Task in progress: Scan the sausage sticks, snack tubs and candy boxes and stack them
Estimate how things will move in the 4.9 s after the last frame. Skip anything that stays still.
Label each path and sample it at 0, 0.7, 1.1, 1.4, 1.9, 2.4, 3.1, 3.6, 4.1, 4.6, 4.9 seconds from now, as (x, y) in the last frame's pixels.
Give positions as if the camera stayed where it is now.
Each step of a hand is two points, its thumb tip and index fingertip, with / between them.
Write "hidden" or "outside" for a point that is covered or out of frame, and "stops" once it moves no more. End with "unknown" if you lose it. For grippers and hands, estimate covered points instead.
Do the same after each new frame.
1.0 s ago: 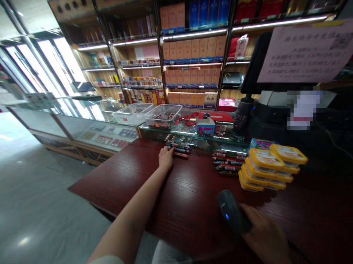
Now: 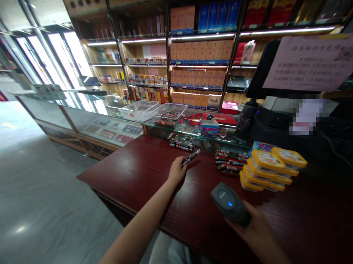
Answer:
black handheld barcode scanner: (229, 204) (225, 201) (226, 202) (231, 207) (236, 211) (222, 194) (226, 200) (230, 200) stops
green-wrapped sausage stick: (191, 158) (192, 158) (192, 158) (193, 158) (192, 159) (198, 160) (201, 161) (226, 155) (229, 158) stops
left hand: (187, 164)/(188, 160) (186, 165)/(188, 161) (187, 165)/(189, 161) (187, 165)/(189, 162) (187, 165)/(189, 162) (193, 167)/(195, 163) (193, 168)/(196, 163) (220, 160)/(222, 157) (215, 159)/(216, 157) (181, 148)/(183, 146) (177, 142)/(179, 142)
right hand: (227, 215)/(225, 205) (222, 213)/(219, 200) (223, 215)/(220, 204) (228, 220)/(225, 208) (232, 225)/(230, 214) (219, 205)/(217, 195) (237, 210)/(232, 200) (239, 210)/(235, 201) (242, 210)/(236, 200) stops

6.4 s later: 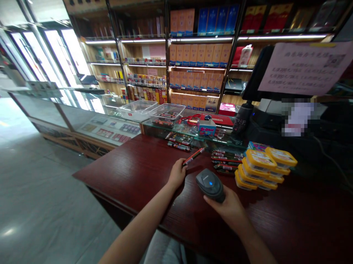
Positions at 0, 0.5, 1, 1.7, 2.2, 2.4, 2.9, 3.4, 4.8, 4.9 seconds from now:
black handheld barcode scanner: (211, 186) (212, 186) (219, 192) (223, 192) (222, 192) (224, 193) (222, 194) (222, 194) (210, 187) (210, 188)
red-wrapped sausage stick: (194, 156) (193, 156) (194, 155) (227, 158) (224, 161) stops
red-wrapped sausage stick: (179, 147) (179, 147) (179, 147) (179, 147) (179, 147) (179, 147) (181, 147) (179, 151) (192, 159) (192, 159)
left hand: (186, 167)/(188, 161) (186, 167)/(188, 162) (188, 165)/(188, 159) (218, 161)/(223, 157) (212, 162)/(213, 160) (214, 162)/(215, 161) (176, 146)/(179, 145) (171, 151)/(173, 149) (185, 168)/(187, 162) (185, 168)/(187, 162)
right hand: (206, 197)/(206, 187) (209, 196)/(209, 188) (228, 203)/(225, 194) (231, 202)/(228, 194) (231, 202)/(228, 192) (231, 203)/(228, 194) (230, 204)/(226, 195) (230, 203)/(227, 194) (207, 196)/(205, 188) (207, 197)/(206, 189)

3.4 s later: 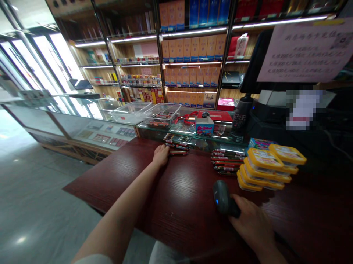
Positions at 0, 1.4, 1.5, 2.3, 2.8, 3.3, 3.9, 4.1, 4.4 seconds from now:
black handheld barcode scanner: (224, 199) (210, 195) (210, 195) (222, 201) stops
red-wrapped sausage stick: (176, 153) (190, 162) (190, 162) (193, 161) (224, 152) stops
left hand: (168, 154)/(170, 152) (183, 172)/(185, 165) (183, 172)/(185, 165) (186, 170)/(188, 165) (215, 154)/(219, 152) (216, 163)/(217, 150) (182, 150)/(183, 145) (176, 146)/(177, 141) (177, 145)/(178, 142)
right hand: (234, 209)/(229, 199) (206, 206)/(205, 196) (207, 206)/(206, 196) (233, 212)/(228, 201) stops

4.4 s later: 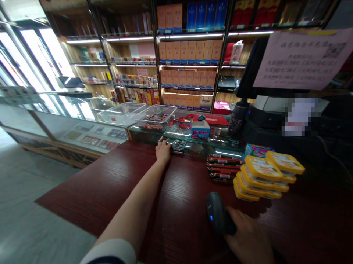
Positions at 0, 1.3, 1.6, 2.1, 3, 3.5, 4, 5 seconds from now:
black handheld barcode scanner: (218, 213) (214, 206) (211, 203) (215, 205) (219, 209) stops
green-wrapped sausage stick: (173, 152) (182, 173) (183, 174) (181, 174) (220, 156) (222, 161) stops
left hand: (172, 150)/(173, 147) (179, 180)/(179, 175) (179, 181)/(180, 176) (179, 180)/(180, 175) (210, 155)/(211, 151) (196, 148)/(203, 149) (199, 152)/(204, 154) (164, 158)/(165, 157)
right hand: (230, 226)/(223, 212) (210, 223)/(210, 206) (207, 218)/(207, 203) (216, 219)/(217, 209) (232, 223)/(224, 209) stops

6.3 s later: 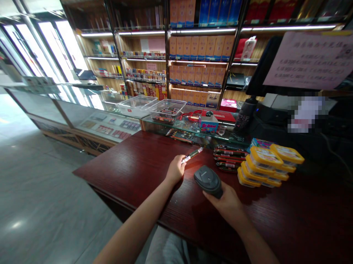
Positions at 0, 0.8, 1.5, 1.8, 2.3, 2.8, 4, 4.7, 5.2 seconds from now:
black handheld barcode scanner: (208, 182) (222, 189) (225, 187) (225, 188) (224, 190) (224, 190) (224, 184) (217, 182) (225, 189)
green-wrapped sausage stick: (192, 155) (198, 154) (226, 153) stops
green-wrapped sausage stick: (181, 140) (181, 140) (181, 140) (181, 140) (181, 140) (183, 139) (192, 159) stops
left hand: (185, 163)/(187, 158) (188, 160)/(191, 156) (219, 156)/(218, 148) (213, 154)/(214, 152) (188, 149)/(190, 147) (177, 140)/(180, 137) (187, 165)/(186, 162) (187, 165)/(187, 162) (185, 166)/(186, 159)
right hand: (205, 191)/(204, 184) (230, 197)/(228, 191) (234, 198)/(231, 189) (234, 199)/(230, 189) (232, 199)/(230, 192) (234, 201)/(229, 190) (223, 194)/(222, 187) (212, 192)/(212, 182) (231, 199)/(229, 192)

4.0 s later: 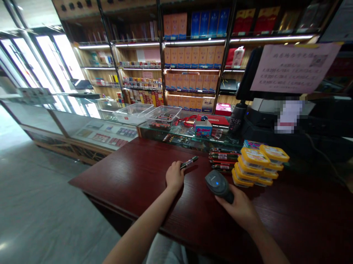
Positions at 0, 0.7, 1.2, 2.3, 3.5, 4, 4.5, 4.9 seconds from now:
black handheld barcode scanner: (219, 186) (212, 184) (220, 191) (221, 192) (222, 192) (223, 195) (218, 185) (218, 185)
green-wrapped sausage stick: (188, 163) (189, 163) (189, 161) (220, 149) (224, 150) (194, 156) (193, 161) (192, 162)
left hand: (183, 169)/(183, 166) (184, 169)/(183, 167) (182, 170)/(183, 164) (208, 143)/(213, 143) (216, 157)/(217, 155) (187, 163)/(187, 162) (187, 168)/(187, 165) (187, 167)/(187, 166)
right hand: (218, 196)/(217, 189) (208, 194)/(207, 184) (226, 200)/(225, 194) (232, 204)/(226, 193) (232, 203)/(228, 194) (232, 204)/(227, 192) (215, 195)/(214, 189) unknown

